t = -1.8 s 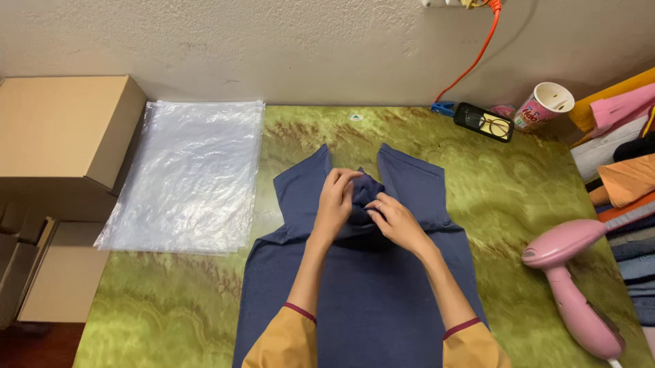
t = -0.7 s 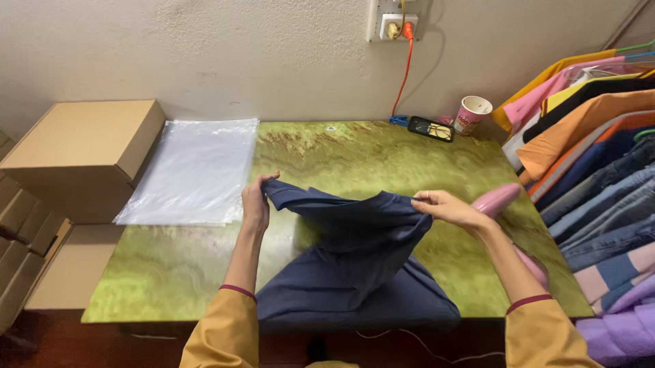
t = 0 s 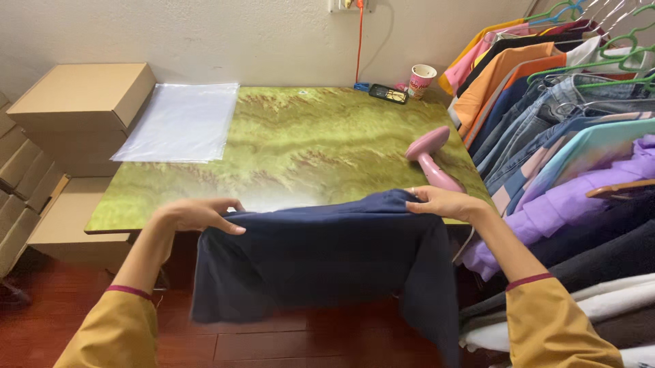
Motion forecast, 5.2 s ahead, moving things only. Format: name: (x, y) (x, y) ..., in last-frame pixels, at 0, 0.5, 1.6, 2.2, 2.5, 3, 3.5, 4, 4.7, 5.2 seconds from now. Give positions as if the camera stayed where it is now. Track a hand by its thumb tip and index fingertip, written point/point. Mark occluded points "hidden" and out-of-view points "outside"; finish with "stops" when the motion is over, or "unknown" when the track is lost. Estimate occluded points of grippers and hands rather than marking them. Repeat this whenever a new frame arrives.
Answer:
navy blue T-shirt: (327, 261) (312, 260) (320, 234) (310, 231) (305, 204) (302, 164) (312, 135) (311, 137) (317, 137) (308, 146)
left hand: (245, 229)/(242, 215) (213, 196)/(215, 191) (226, 199)/(229, 197) (218, 181)/(219, 182) (219, 141)/(220, 145) (240, 101)/(239, 100) (261, 80)/(259, 79) (268, 84)/(262, 74) (296, 93)/(290, 90) (241, 114)/(229, 109)
right hand: (398, 205)/(388, 200) (397, 202)/(404, 190) (409, 180)/(405, 181) (394, 170)/(394, 171) (379, 142)/(379, 142) (365, 107)/(365, 106) (351, 83)/(350, 83) (343, 92)/(348, 80) (329, 94)/(337, 89) (305, 111)/(308, 104)

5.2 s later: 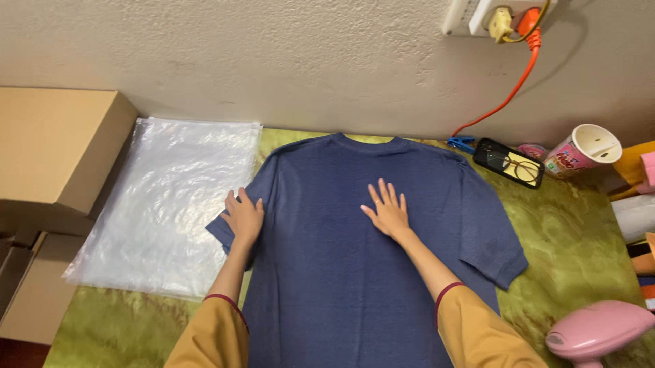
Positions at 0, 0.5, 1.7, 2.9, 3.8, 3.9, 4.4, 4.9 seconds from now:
left hand: (260, 202)/(242, 190) (225, 209)/(218, 212) (204, 204)/(200, 191) (311, 225)/(302, 207) (313, 222)/(305, 207) (313, 222)/(304, 207) (311, 223)/(303, 207) (317, 196)/(310, 181)
right hand: (364, 208)/(370, 188) (318, 236)/(327, 211) (299, 232)/(319, 208) (471, 234)/(503, 234) (522, 225)/(549, 235) (532, 232)/(546, 236) (452, 223)/(460, 207) (449, 208)/(457, 190)

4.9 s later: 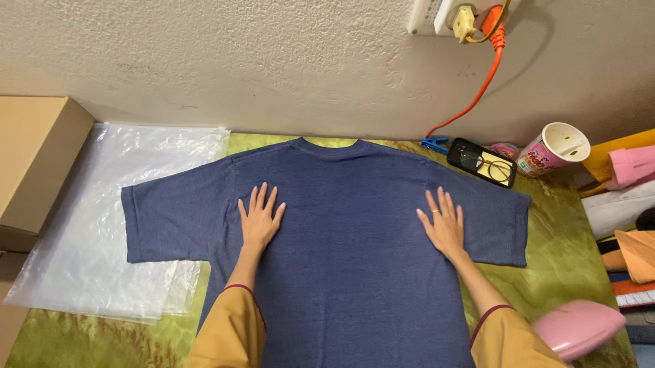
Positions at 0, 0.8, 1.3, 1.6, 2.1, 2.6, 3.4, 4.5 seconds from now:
navy blue T-shirt: (336, 264) (336, 264) (336, 264) (336, 264) (336, 264) (336, 264) (351, 258) (348, 259)
left hand: (284, 205)/(276, 189) (311, 173)/(305, 157) (323, 165)/(315, 146) (318, 167)/(308, 151) (276, 235)/(271, 214) (269, 269)/(259, 248) (214, 293)/(207, 291) (219, 249)/(215, 254)
right hand: (419, 212)/(427, 193) (358, 192)/(359, 172) (353, 180)/(355, 157) (380, 165)/(398, 149) (340, 249)/(341, 223) (344, 271)/(348, 246) (380, 310)/(392, 289) (433, 289)/(446, 273)

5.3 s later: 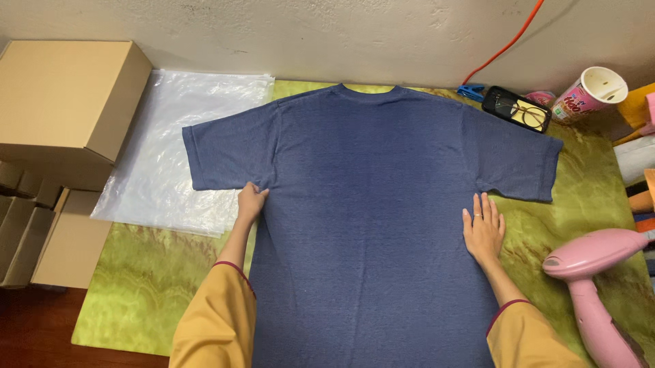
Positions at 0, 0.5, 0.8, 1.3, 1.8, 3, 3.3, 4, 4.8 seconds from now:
left hand: (267, 189)/(258, 191) (268, 220)/(263, 217) (267, 217)/(265, 220) (269, 220)/(264, 221) (264, 215)/(261, 220) (259, 197)/(257, 198) (257, 180)/(257, 181) (260, 177)/(255, 180) (264, 174)/(253, 179)

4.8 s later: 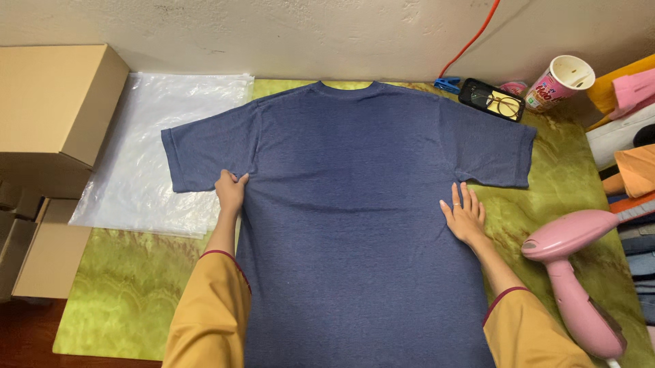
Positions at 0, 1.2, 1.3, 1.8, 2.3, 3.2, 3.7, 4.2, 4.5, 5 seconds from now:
navy blue T-shirt: (354, 206) (355, 217) (355, 217) (355, 217) (355, 217) (355, 217) (355, 217) (358, 218) (355, 221) (352, 221)
left hand: (246, 175)/(235, 181) (284, 230)/(282, 222) (314, 244)/(306, 223) (296, 238)/(279, 221) (313, 232)/(294, 213) (312, 233)/(293, 214) (313, 233)/(292, 214) (238, 258)/(238, 259) (245, 280)/(239, 285) (229, 281)/(223, 287)
right hand: (442, 203)/(454, 186) (396, 237)/(402, 217) (374, 250)/(377, 227) (431, 238)/(442, 219) (426, 234)/(439, 214) (475, 249)/(480, 233) (448, 248)/(464, 231) (386, 277)/(387, 254) (371, 285)/(380, 264) (367, 287)/(378, 266)

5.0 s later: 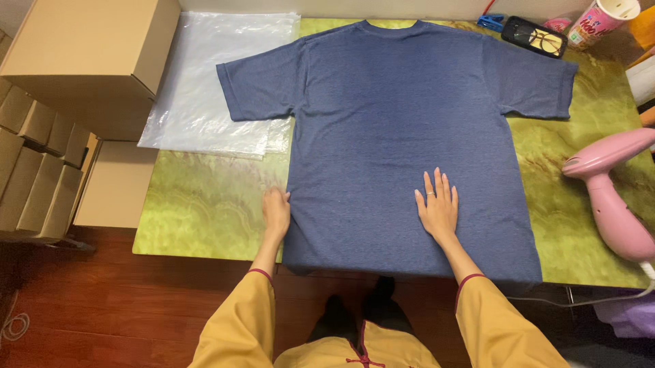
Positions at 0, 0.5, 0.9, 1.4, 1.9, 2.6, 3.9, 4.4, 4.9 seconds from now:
left hand: (287, 193)/(281, 198) (293, 202)/(286, 207) (295, 228)/(288, 230) (287, 222)/(286, 226) (297, 228)/(294, 231) (285, 236)/(279, 244) (315, 225)/(299, 210) (394, 204)/(390, 183) (358, 176)/(350, 160)
right hand: (417, 193)/(426, 176) (417, 194)/(426, 175) (459, 228)/(466, 210) (459, 228)/(466, 210) (465, 233)/(473, 212) (468, 233)/(477, 214) (529, 244)/(542, 226) (437, 210)/(440, 189) (462, 184)/(468, 165)

